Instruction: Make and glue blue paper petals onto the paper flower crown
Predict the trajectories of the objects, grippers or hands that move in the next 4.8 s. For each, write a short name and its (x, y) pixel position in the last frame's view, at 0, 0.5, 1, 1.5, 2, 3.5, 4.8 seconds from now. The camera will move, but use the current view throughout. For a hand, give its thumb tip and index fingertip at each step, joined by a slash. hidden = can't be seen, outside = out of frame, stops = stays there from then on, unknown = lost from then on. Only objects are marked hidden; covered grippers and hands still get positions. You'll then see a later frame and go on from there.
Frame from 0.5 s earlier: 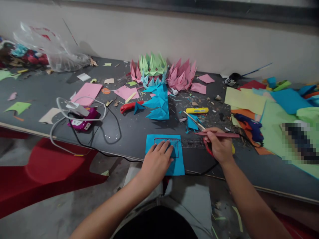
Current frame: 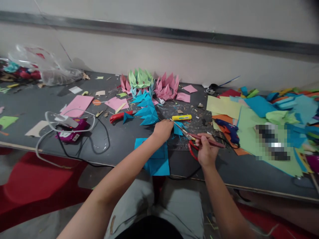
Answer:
blue paper sheet with drawn rectangle: (157, 158) (157, 158) (157, 158) (157, 158) (157, 158) (153, 155) (145, 142)
pink pen: (207, 141) (197, 149) (197, 151) (190, 158) (125, 131) (118, 132) (118, 132)
translucent pen cap: (169, 131) (168, 135) (172, 143) (174, 154) hidden hidden hidden
clear plastic ruler: (174, 146) (174, 146) (174, 146) (174, 146) (174, 146) (170, 134) (176, 139)
scissors with red and yellow handles: (189, 136) (189, 136) (189, 136) (189, 136) (189, 136) (189, 136) (196, 138)
left hand: (172, 127)/(173, 125) (168, 132)/(167, 131) (172, 142)/(170, 139) (170, 155)/(173, 152) (117, 137)/(116, 134) (142, 148)/(141, 140) (132, 141)/(132, 138)
right hand: (202, 136)/(198, 136) (188, 146)/(187, 144) (187, 148)/(187, 147) (181, 159)/(180, 157) (180, 156)/(177, 153) (179, 144)/(178, 139) (207, 147)/(202, 138)

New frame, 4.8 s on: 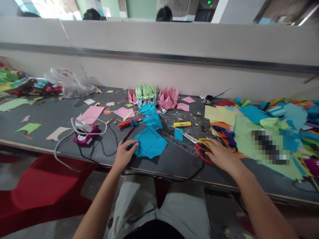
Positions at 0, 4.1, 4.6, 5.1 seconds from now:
blue paper sheet with drawn rectangle: (151, 143) (162, 151) stops
scissors with red and yellow handles: (196, 142) hidden hidden (180, 184)
left hand: (139, 144)/(139, 141) (158, 166)/(161, 159) (158, 165)/(162, 157) (158, 167)/(162, 156)

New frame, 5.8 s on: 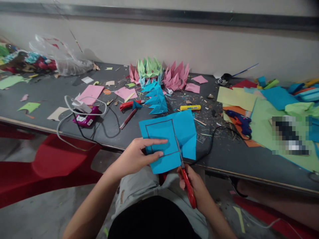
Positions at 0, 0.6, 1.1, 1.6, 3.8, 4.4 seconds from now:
blue paper sheet with drawn rectangle: (166, 139) (167, 140) (168, 140) (168, 141) (171, 151) (170, 152)
left hand: (162, 153)/(167, 142) (162, 155)/(168, 145) (162, 155)/(168, 146) (162, 156)/(168, 139) (164, 163)/(170, 142) (166, 165)/(168, 142)

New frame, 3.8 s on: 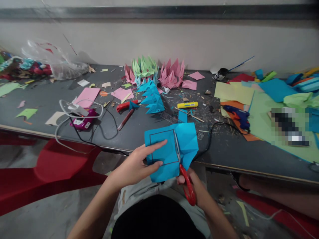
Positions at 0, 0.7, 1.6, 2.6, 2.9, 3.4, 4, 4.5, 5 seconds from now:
blue paper sheet with drawn rectangle: (168, 150) (167, 151) (166, 152) (158, 140) (157, 142) (157, 146) (165, 132) (166, 130) (159, 127)
scissors with red and yellow handles: (182, 166) (182, 166) (183, 167) (179, 143) (186, 131) (195, 125) (204, 130) (207, 132) (198, 144)
left hand: (161, 162)/(166, 141) (163, 164)/(165, 141) (163, 164)/(166, 142) (158, 148)/(163, 129) (155, 143)/(163, 133) (152, 142)/(160, 140) (170, 145)/(168, 148) (170, 138)/(172, 151) (170, 133)/(166, 145)
right hand: (179, 167)/(176, 175) (181, 167)/(175, 175) (180, 161)/(177, 174) (175, 152)/(170, 149) (178, 137)/(176, 139) (174, 139)/(182, 134) (181, 138)/(190, 136) (182, 139)/(191, 138) (200, 155)/(183, 151)

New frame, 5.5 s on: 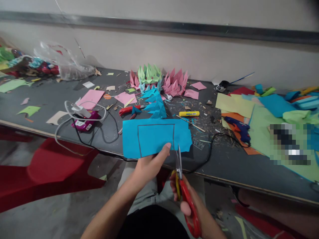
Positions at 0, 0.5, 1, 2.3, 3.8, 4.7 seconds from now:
blue paper sheet with drawn rectangle: (157, 137) (160, 142) (161, 142) (164, 150) (161, 151) (155, 143)
scissors with red and yellow handles: (180, 178) (180, 175) (180, 174) (184, 172) (184, 170) (177, 169)
left hand: (169, 145)/(167, 154) (173, 154)/(174, 151) (173, 155)/(173, 151) (179, 159)/(176, 168) (176, 161)/(174, 168) (170, 152)/(167, 164)
right hand: (174, 180)/(169, 180) (182, 199)/(171, 177) (177, 174)/(170, 182) (173, 183)/(170, 171) (181, 172)/(174, 175) (176, 188)/(166, 171)

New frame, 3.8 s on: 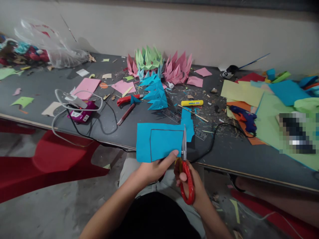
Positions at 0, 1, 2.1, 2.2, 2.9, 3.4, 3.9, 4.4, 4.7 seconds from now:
blue paper sheet with drawn rectangle: (160, 142) (155, 133) (158, 139) (158, 139) (156, 137) (174, 144) (184, 142) (169, 121) (171, 121)
scissors with red and yellow handles: (184, 161) (178, 159) (180, 159) (180, 159) (183, 155) (206, 148) (204, 151) (186, 171) (184, 170)
left hand: (176, 152)/(174, 159) (170, 143)/(167, 155) (173, 147)/(168, 157) (174, 147)/(169, 158) (172, 148)/(169, 157) (173, 160)/(170, 166) (175, 154)/(178, 153) (169, 140)/(165, 127) (169, 141)/(167, 128)
right hand: (181, 162)/(174, 165) (176, 178)/(166, 161) (177, 158)/(170, 166) (174, 161)/(169, 165) (181, 163)/(172, 160) (181, 153)/(185, 154) (181, 154)/(183, 153) (188, 195)/(174, 173) unknown

